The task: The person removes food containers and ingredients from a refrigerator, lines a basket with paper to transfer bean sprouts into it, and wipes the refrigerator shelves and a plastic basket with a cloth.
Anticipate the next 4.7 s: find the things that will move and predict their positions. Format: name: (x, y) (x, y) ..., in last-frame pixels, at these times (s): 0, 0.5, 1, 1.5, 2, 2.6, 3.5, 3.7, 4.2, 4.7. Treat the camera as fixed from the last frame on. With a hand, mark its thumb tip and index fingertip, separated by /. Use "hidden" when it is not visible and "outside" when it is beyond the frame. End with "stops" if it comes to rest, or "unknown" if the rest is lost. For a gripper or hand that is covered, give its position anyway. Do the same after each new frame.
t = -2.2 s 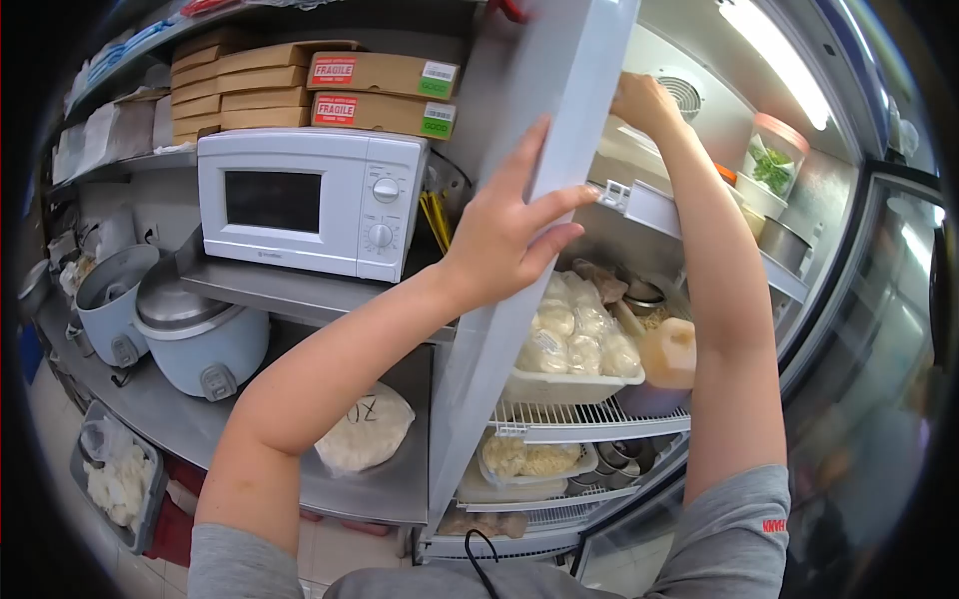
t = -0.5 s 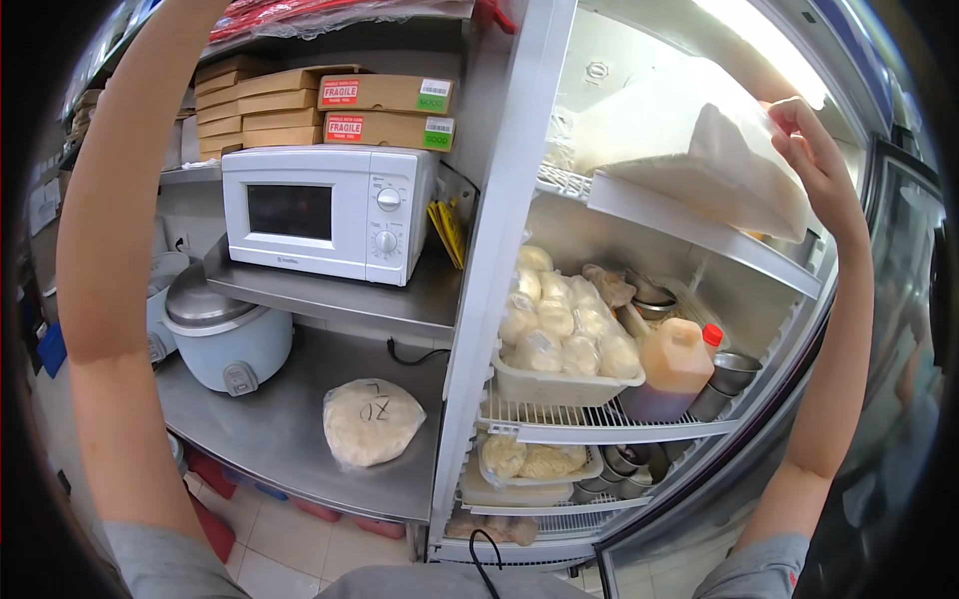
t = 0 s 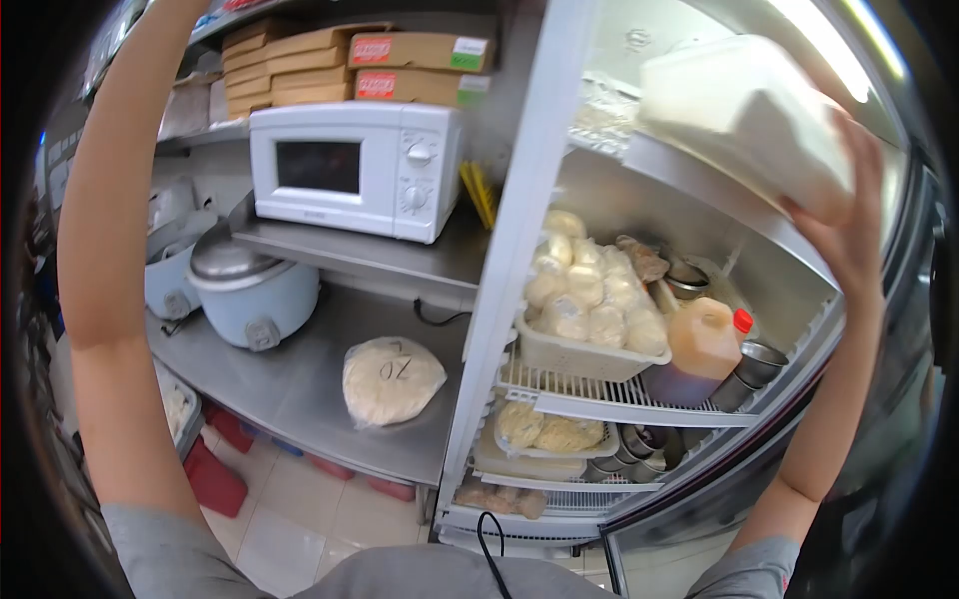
translucent plastic container lined with brown paper: hidden hidden (275, 412) (297, 393) (302, 398) (305, 402) (302, 395) (302, 395) (295, 406) (289, 404)
translucent square lid: hidden hidden (280, 391) (301, 390) (307, 398) (304, 355) (397, 371) stops
white foam tray: hidden hidden (221, 364) (244, 370) stops
small handful of pale yellow balls: hidden hidden hidden (274, 375) (282, 383) (286, 378) (301, 387) (304, 381) (385, 354) (387, 361)

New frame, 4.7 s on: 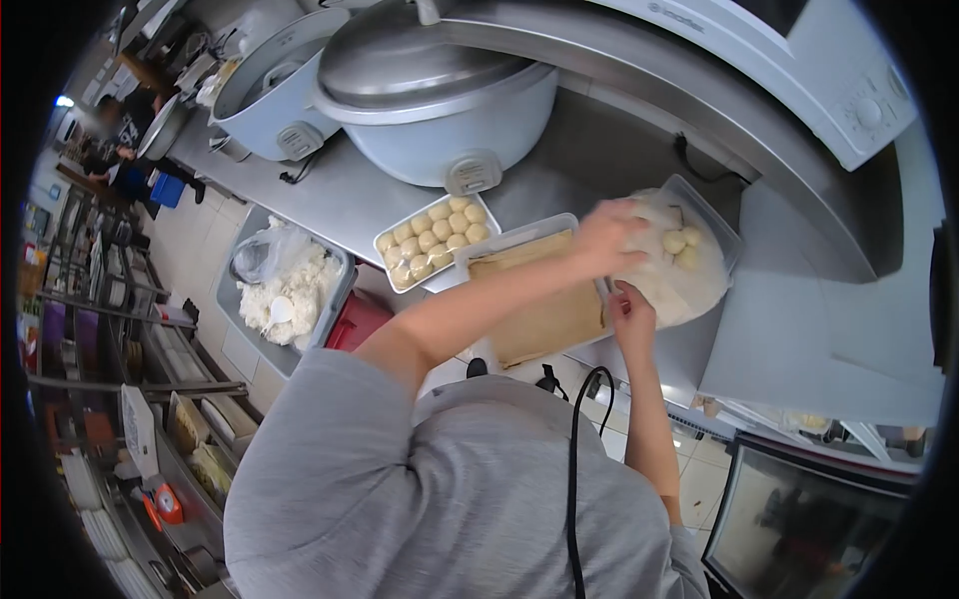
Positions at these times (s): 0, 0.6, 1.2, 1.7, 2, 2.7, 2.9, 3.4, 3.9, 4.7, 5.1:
translucent plastic container lined with brown paper: (536, 302) (529, 278) stops
white foam tray: (436, 241) (431, 238) (432, 237) (429, 240) (430, 239) (429, 239) (425, 242) (424, 240) (429, 239) (421, 239) (406, 252)
batch of pale yellow balls: (436, 241) (431, 238) (432, 237) (429, 240) (430, 239) (429, 239) (425, 242) (424, 240) (429, 239) (423, 240) (412, 253)
left hand: (636, 257)/(642, 223) (431, 260)/(405, 225) (425, 261)/(401, 226) (424, 260)/(399, 225) (428, 259)/(404, 225) (423, 240)/(420, 216) (419, 235)/(413, 219) (409, 219)/(408, 218) (399, 200)/(399, 201) (382, 251)/(368, 249) (344, 245)/(374, 244)
right hand: (615, 298)/(619, 287) (421, 242)/(421, 233) (422, 239)/(429, 228) (429, 229)/(428, 224) (431, 239)/(433, 235) (421, 240)/(427, 237) (417, 247)/(422, 241) (415, 266)/(424, 261) (445, 291)/(450, 290) (462, 210)/(473, 208) (473, 233)/(473, 224)

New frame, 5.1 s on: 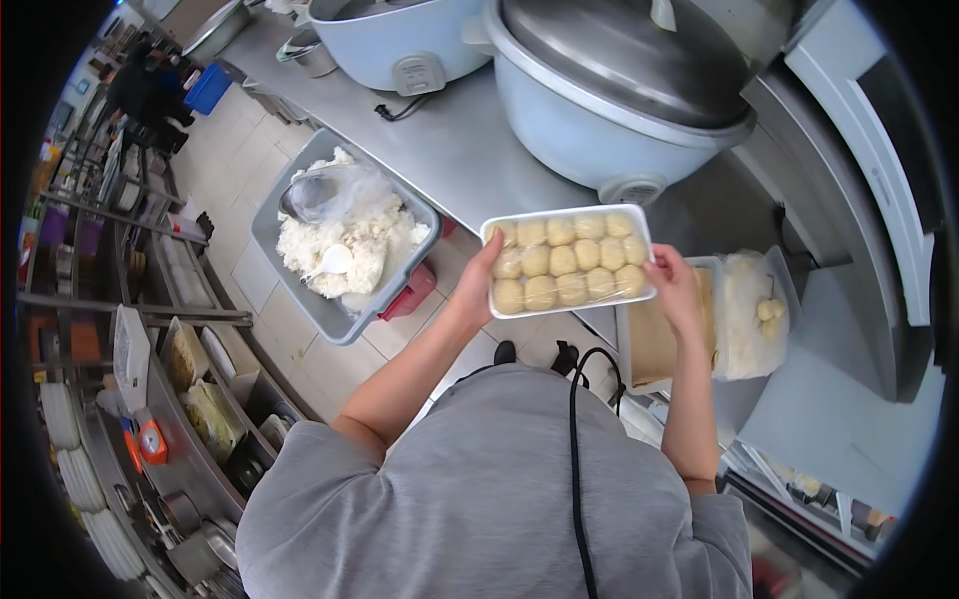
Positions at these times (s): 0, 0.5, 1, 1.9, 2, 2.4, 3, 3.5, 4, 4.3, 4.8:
white foam tray: (568, 261) (670, 286) (692, 293) (666, 333) (668, 334) (661, 315) (681, 298) (711, 270) (743, 278) (762, 280) (716, 255)
batch of pale yellow balls: (568, 261) (668, 279) (684, 287) (657, 328) (658, 329) (651, 310) (666, 315) (678, 318) stops
left hand: (503, 233)/(529, 237) (617, 240)/(642, 246) (645, 255)/(665, 259) (672, 318)/(652, 267) (674, 319)/(659, 266) (658, 296)/(649, 267) (721, 328)/(739, 301) (703, 260)/(728, 243) (726, 288)/(753, 263) (740, 301)/(768, 269) (699, 243)/(711, 207)
right hand: (642, 263)/(640, 252) (644, 339)/(652, 320) (684, 376)/(689, 370) (679, 276)/(683, 273) (685, 263)/(688, 260) (706, 250)/(707, 243) (736, 313)/(713, 300) (715, 323)/(716, 308) (708, 300)/(715, 281) (704, 297)/(721, 275) (748, 307)/(757, 294)

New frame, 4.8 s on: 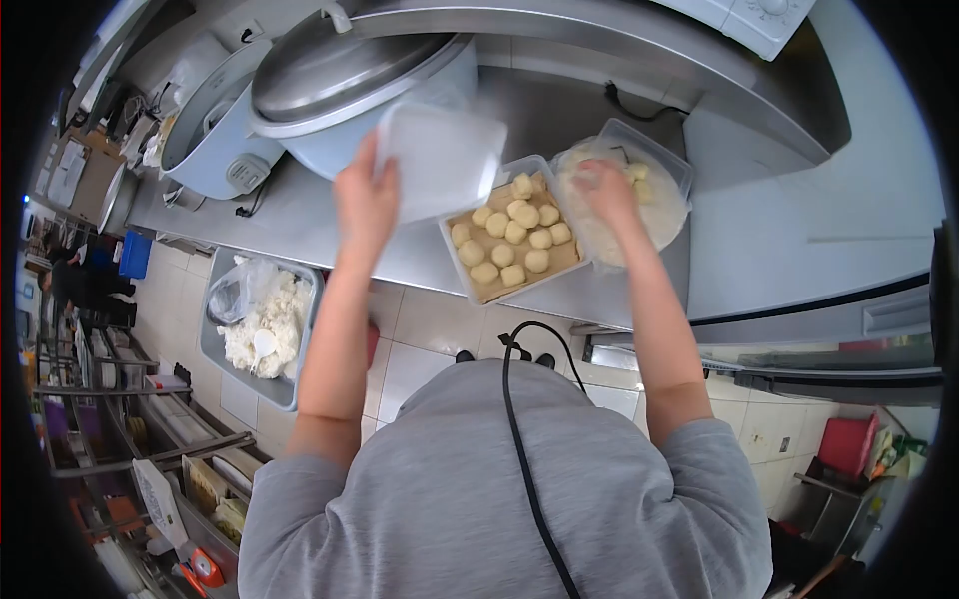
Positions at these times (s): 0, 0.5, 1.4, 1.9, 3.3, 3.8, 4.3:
translucent square lid: (629, 192) (629, 192) (629, 192) (622, 191) (510, 223) stops
white foam tray: (441, 159) (369, 252) (390, 233) stops
small handful of pale yellow balls: (638, 181) (632, 171) (508, 181) hidden hidden hidden hidden
left hand: (391, 163)/(380, 131) (324, 274)/(320, 263) (363, 262)/(351, 259) (368, 253)/(349, 235) (462, 258)/(449, 241) (460, 265)/(452, 253) (473, 276)/(449, 249)
right hand: (576, 185)/(581, 167) (619, 180)/(630, 166) (508, 188)/(512, 168) (672, 221)/(687, 217) (587, 234)/(585, 224) (584, 240)/(584, 229) (569, 222)/(581, 187)

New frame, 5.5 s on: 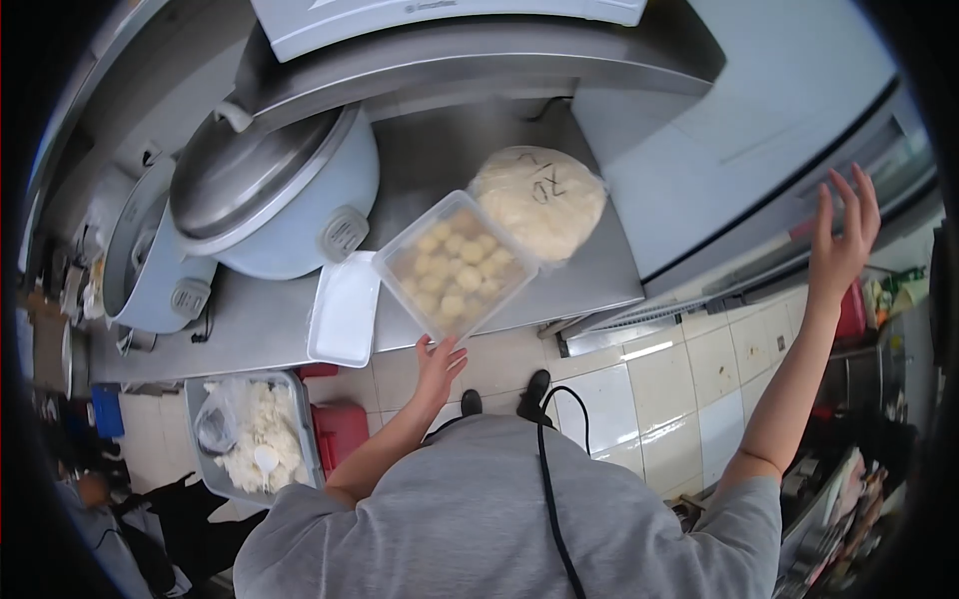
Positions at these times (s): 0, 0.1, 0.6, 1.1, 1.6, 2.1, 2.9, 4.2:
translucent plastic container lined with brown paper: (454, 268) (455, 274) (457, 280) (528, 308) (801, 366) (881, 365) hidden hidden
translucent square lid: (454, 264) (455, 269) (455, 273) (525, 298) (804, 358) (891, 357) hidden hidden
batch of pale yellow balls: (454, 268) (455, 274) (463, 283) (545, 319) (819, 384) (891, 372) hidden hidden
glass refrigerator door: (794, 247) (818, 255) (860, 275) (903, 340) (923, 337) hidden hidden hidden
left hand: (450, 339)/(429, 335) (447, 344)/(430, 337) (440, 341)/(442, 332) (479, 386)/(483, 362) (769, 399)/(759, 371) (872, 370)/(860, 352) unknown
right hand: (824, 186)/(832, 172) (829, 188)/(836, 179) (824, 206)/(838, 197) (875, 387)/(883, 397) (884, 471)/(891, 479) (866, 422)/(893, 416) unknown

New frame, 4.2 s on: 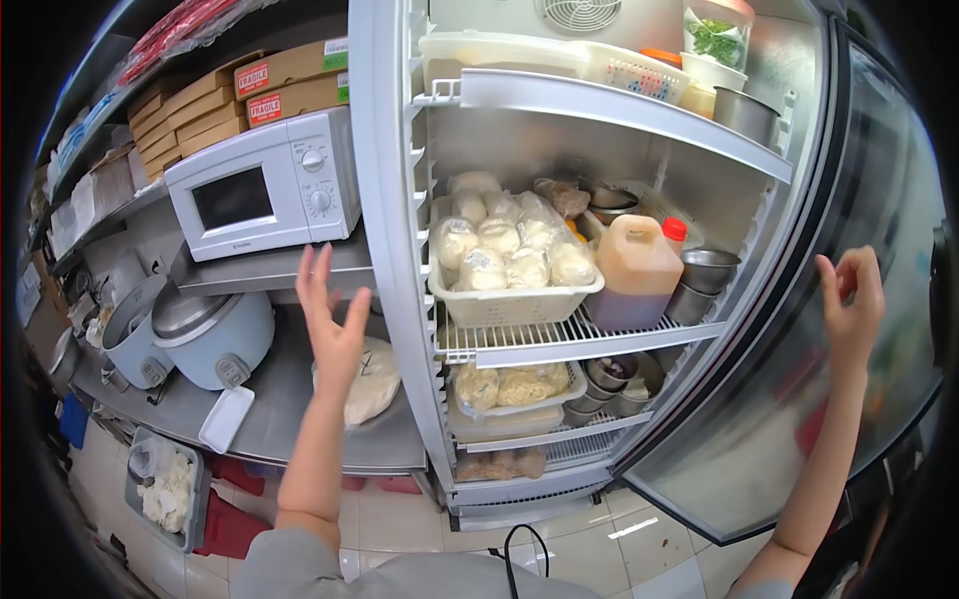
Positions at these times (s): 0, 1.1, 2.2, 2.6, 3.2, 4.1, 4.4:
white plastic basket of wrapped buns: (512, 267) (512, 267) (512, 267) (512, 267) (512, 267) (509, 253) (512, 239)
large plastic-wrapped dough lump: (474, 186) (474, 186) hidden hidden hidden (485, 179) (497, 176)
left hand: (366, 293)/(330, 249) (419, 313)/(366, 262) (419, 313)/(375, 261) (419, 313)/(375, 263) (421, 316)/(377, 261) (422, 323)/(363, 287) (416, 326)/(355, 292)
right hand: (832, 265)/(844, 274) (493, 174)/(495, 164) (496, 189)/(498, 179) (503, 195)/(506, 182) (494, 173)/(497, 156) (519, 305)/(506, 269) (524, 274)/(498, 251)

